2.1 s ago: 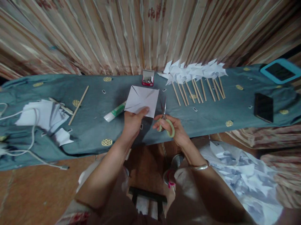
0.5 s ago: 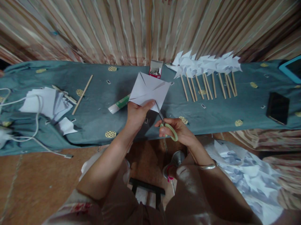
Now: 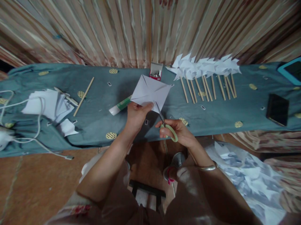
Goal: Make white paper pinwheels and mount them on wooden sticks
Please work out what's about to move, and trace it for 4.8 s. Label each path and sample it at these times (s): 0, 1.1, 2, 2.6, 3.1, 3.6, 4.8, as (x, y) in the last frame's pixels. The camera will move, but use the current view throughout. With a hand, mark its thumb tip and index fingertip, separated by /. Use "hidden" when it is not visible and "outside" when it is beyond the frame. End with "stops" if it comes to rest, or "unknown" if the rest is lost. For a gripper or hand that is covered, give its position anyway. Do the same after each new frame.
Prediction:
white paper square with diagonal cuts: (151, 94) (152, 95) (153, 97) (153, 96) (148, 94) (158, 106) (155, 107)
green-handled scissors: (164, 124) (164, 123) (164, 122) (164, 122) (170, 125) (181, 111) (178, 105)
left hand: (154, 104)/(150, 102) (155, 106)/(152, 104) (157, 107)/(153, 106) (157, 107)/(153, 106) (152, 105)/(148, 100) (159, 113)/(158, 109) (126, 108)/(124, 104)
right hand: (157, 130)/(158, 130) (156, 132)/(157, 129) (156, 132)/(159, 128) (155, 132)/(159, 128) (162, 135)/(164, 129) (182, 116)/(185, 107) (175, 105)/(176, 99)

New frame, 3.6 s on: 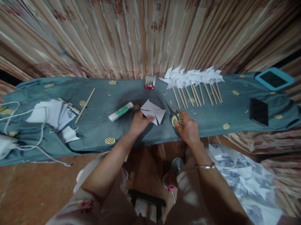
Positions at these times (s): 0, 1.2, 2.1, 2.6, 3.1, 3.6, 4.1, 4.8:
green and white glue tube: (121, 111) (124, 108) (163, 104) (166, 100) (161, 101) (157, 104) (151, 103) (150, 104)
translucent white glue cap: (112, 117) (115, 113) (120, 110) stops
left hand: (154, 118)/(153, 114) (124, 114)/(123, 112) (126, 112)/(125, 107) (133, 110)/(134, 103) (155, 129)/(155, 117) stops
right hand: (175, 120)/(178, 112) (168, 111)/(169, 105) (165, 99)/(162, 107) (160, 104)/(163, 107) (157, 107)/(160, 106) (153, 111)/(158, 113) (149, 112)/(155, 110) (149, 112)/(153, 110)

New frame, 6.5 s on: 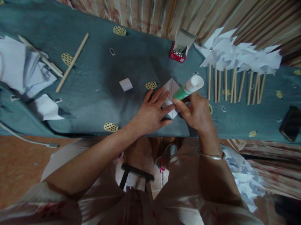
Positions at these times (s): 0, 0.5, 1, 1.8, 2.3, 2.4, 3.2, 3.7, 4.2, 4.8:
green and white glue tube: (187, 89) (189, 87) (188, 84) (185, 87) (188, 89) (188, 88) (189, 85) (186, 84) (187, 87) (213, 87)
right hand: (172, 100)/(178, 99) (174, 99)/(179, 98) (173, 96)/(178, 95) (170, 98)/(175, 97) (173, 101)/(178, 99) (173, 101)/(178, 100) (174, 98)/(178, 95) (171, 96)/(176, 94) (172, 100)/(178, 98) (208, 85)/(203, 88)

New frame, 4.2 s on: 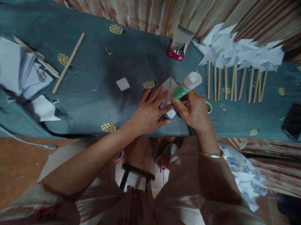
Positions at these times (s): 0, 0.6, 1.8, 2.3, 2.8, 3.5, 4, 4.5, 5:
green and white glue tube: (185, 86) (212, 86) (205, 100) (200, 100) (199, 100) (192, 100) (176, 100) (127, 76) (128, 78)
translucent white glue cap: (123, 84) (123, 84) (162, 99) (171, 102) (172, 103) (170, 103) (156, 105) (112, 82) (113, 85)
left hand: (170, 122)/(173, 107) (170, 119)/(174, 102) (166, 105)/(164, 96) (175, 109)/(173, 98) (176, 109)/(172, 100) (172, 108)/(170, 100) (165, 110)/(163, 100) (121, 82)/(116, 75) (166, 112)/(168, 107)
right hand: (170, 99)/(176, 97) (206, 84)/(202, 87) (204, 101)/(193, 103) (206, 101)/(194, 104) (201, 100)/(191, 105) (189, 102)/(181, 105) (172, 103)/(168, 109) (184, 107)/(181, 101) (180, 113)/(173, 105)

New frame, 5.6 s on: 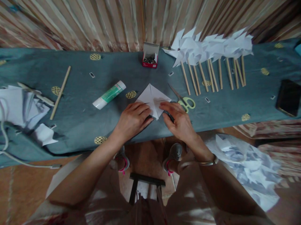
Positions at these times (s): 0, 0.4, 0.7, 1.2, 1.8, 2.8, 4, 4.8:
white paper square with diagonal cuts: (153, 101) (153, 100) (153, 100) (152, 117) (153, 117) (153, 117) (152, 117) (148, 115)
left hand: (153, 118)/(152, 113) (153, 117)/(155, 114) (152, 115)/(154, 115) (154, 134)/(156, 132) (151, 132)/(155, 129) (151, 128)/(155, 126) (150, 129)/(154, 126) (144, 126)/(147, 122)
right hand: (164, 114)/(158, 109) (165, 113)/(158, 108) (164, 113)/(158, 109) (162, 132)/(157, 129) (156, 126)/(156, 128) (158, 124)/(157, 126) (159, 127)/(149, 123) (166, 124)/(159, 117)

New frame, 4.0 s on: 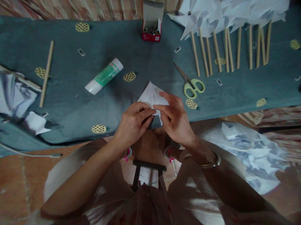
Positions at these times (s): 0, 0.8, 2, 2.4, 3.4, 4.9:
white paper square with diagonal cuts: (154, 103) (149, 100) (148, 101) (148, 100) (150, 104) (150, 104)
left hand: (152, 116)/(156, 113) (145, 113)/(148, 108) (146, 117)/(148, 110) (151, 115)/(152, 116) (149, 123)/(157, 118) (150, 123)/(155, 120)
right hand: (162, 114)/(151, 109) (170, 110)/(162, 102) (169, 110)/(160, 105) (168, 111)/(158, 106) (157, 112)/(155, 114) (157, 113)/(155, 112)

